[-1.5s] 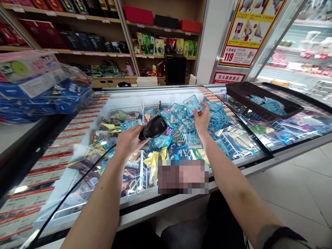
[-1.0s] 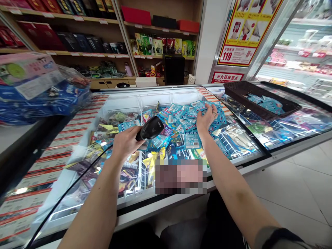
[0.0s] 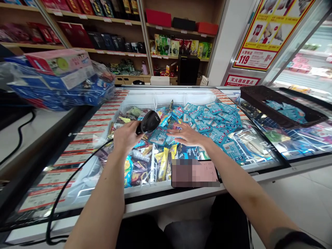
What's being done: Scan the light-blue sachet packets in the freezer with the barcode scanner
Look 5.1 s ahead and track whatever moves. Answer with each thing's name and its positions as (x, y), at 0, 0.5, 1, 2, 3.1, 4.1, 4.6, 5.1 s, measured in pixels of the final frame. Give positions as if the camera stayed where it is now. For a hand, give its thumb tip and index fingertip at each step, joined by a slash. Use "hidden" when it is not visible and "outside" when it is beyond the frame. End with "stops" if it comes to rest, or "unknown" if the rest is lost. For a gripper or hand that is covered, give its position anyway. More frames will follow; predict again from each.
black corded barcode scanner: (148, 122) (152, 124) (154, 124) (167, 127) (158, 126) (126, 114) (135, 116) (143, 118)
light-blue sachet: (158, 137) (171, 129) (178, 124) (190, 113) (208, 112) hidden hidden hidden
light-blue sachet: (147, 120) (147, 120) (147, 120) (147, 120) (147, 120) (147, 120) (173, 125) (179, 120)
left hand: (143, 131)/(141, 124) (146, 132)/(145, 125) (150, 132)/(147, 126) (161, 135)/(160, 128) (151, 133)/(151, 126) (127, 123)/(120, 121) (134, 125)/(129, 121) (140, 127)/(135, 122)
right hand: (176, 140)/(167, 137) (179, 132)/(176, 123) (185, 123)/(186, 119) (196, 114)/(197, 113) (214, 115)/(214, 109) (158, 132)/(153, 123) (175, 128)/(176, 126) (177, 127)/(185, 114)

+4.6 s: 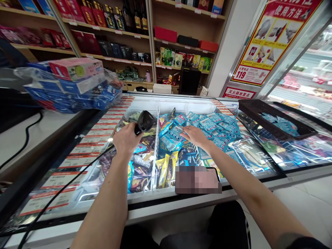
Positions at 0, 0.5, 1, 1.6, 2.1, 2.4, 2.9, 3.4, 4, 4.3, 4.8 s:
black corded barcode scanner: (144, 122) (151, 125) (170, 133) (181, 130) (180, 131) (181, 131) (182, 131) (182, 131) (182, 131) (182, 131) (179, 129)
light-blue sachet: (177, 132) (182, 128) (202, 124) (203, 122) (201, 121) (202, 123) (202, 122) (202, 121) (202, 122) (202, 121) (207, 120)
left hand: (143, 131)/(138, 126) (148, 133)/(143, 128) (165, 139)/(165, 133) (177, 136)/(176, 130) (176, 137)/(176, 130) (176, 136)/(176, 131) (176, 137)/(177, 131) (177, 137)/(177, 131) (177, 137)/(177, 131) (177, 137)/(178, 131) (176, 135)/(175, 129)
right hand: (180, 135)/(181, 133) (181, 134)/(189, 123) (210, 125)/(209, 122) (215, 123)/(210, 121) (209, 126)/(208, 118) (210, 124)/(211, 117) (211, 123)/(213, 117) (211, 123)/(213, 117) (211, 123)/(213, 117) (212, 123)/(212, 117) (215, 123)/(217, 118)

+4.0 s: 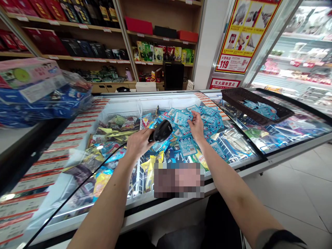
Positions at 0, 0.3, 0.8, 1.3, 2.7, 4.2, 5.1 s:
pile of light-blue sachets: (200, 122) (200, 122) (200, 122) (200, 122) (200, 122) (196, 128) (192, 117)
left hand: (154, 139)/(154, 132) (154, 139)/(154, 132) (153, 137)/(151, 131) (156, 137)/(153, 126) (160, 129)/(162, 142) (174, 166)/(167, 151) (186, 134)/(187, 126)
right hand: (189, 119)/(191, 112) (190, 119)/(190, 113) (194, 118)/(196, 113) (193, 119)/(196, 114) (183, 124)/(179, 135) (216, 157)/(225, 140) (193, 131)/(199, 119)

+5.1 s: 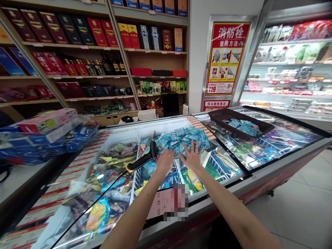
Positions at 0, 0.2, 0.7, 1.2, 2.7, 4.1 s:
black corded barcode scanner: (149, 154) (149, 154) (150, 154) (178, 149) (182, 141) (172, 147)
left hand: (174, 157)/(175, 150) (160, 159)/(162, 151) (141, 172)/(137, 160) (166, 167)/(164, 153) (144, 147)/(142, 148) (149, 148)/(145, 149)
right hand: (180, 154)/(185, 143) (183, 152)/(188, 143) (180, 158)/(180, 152) (167, 152)/(167, 146) (181, 147)/(181, 150) (173, 154)/(176, 153)

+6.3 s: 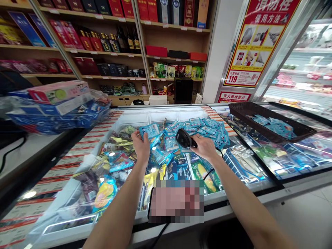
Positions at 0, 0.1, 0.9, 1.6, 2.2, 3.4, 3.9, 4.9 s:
black corded barcode scanner: (186, 139) (186, 139) (187, 138) (183, 141) (184, 141) (183, 141) (187, 139) (195, 132)
light-blue sachet: (150, 131) (147, 132) (148, 142) stops
light-blue sachet: (172, 144) (172, 144) (172, 140) (163, 134) (165, 134) (166, 135) (156, 135) (142, 140)
left hand: (147, 133)/(141, 132) (143, 134)/(137, 133) (173, 144)/(168, 133) (159, 135)/(156, 134) (161, 137)/(160, 138) (162, 137)/(161, 139) (151, 135)/(148, 133) (173, 145)/(176, 141)
right hand: (192, 146)/(191, 139) (193, 146)/(192, 139) (194, 146)/(193, 139) (191, 147)/(189, 140) (191, 147)/(190, 140) (190, 148)/(190, 141) (194, 146)/(192, 138) (201, 140)/(201, 133)

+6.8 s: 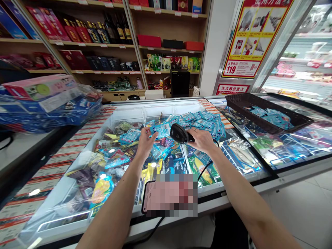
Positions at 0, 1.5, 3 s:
black corded barcode scanner: (181, 134) (192, 125) (193, 124)
light-blue sachet: (162, 130) (132, 134) (136, 132)
left hand: (158, 133)/(153, 130) (144, 136)/(146, 134) (195, 148)/(190, 149)
right hand: (188, 141)/(187, 133) (198, 133)/(198, 126) (199, 132)/(199, 125)

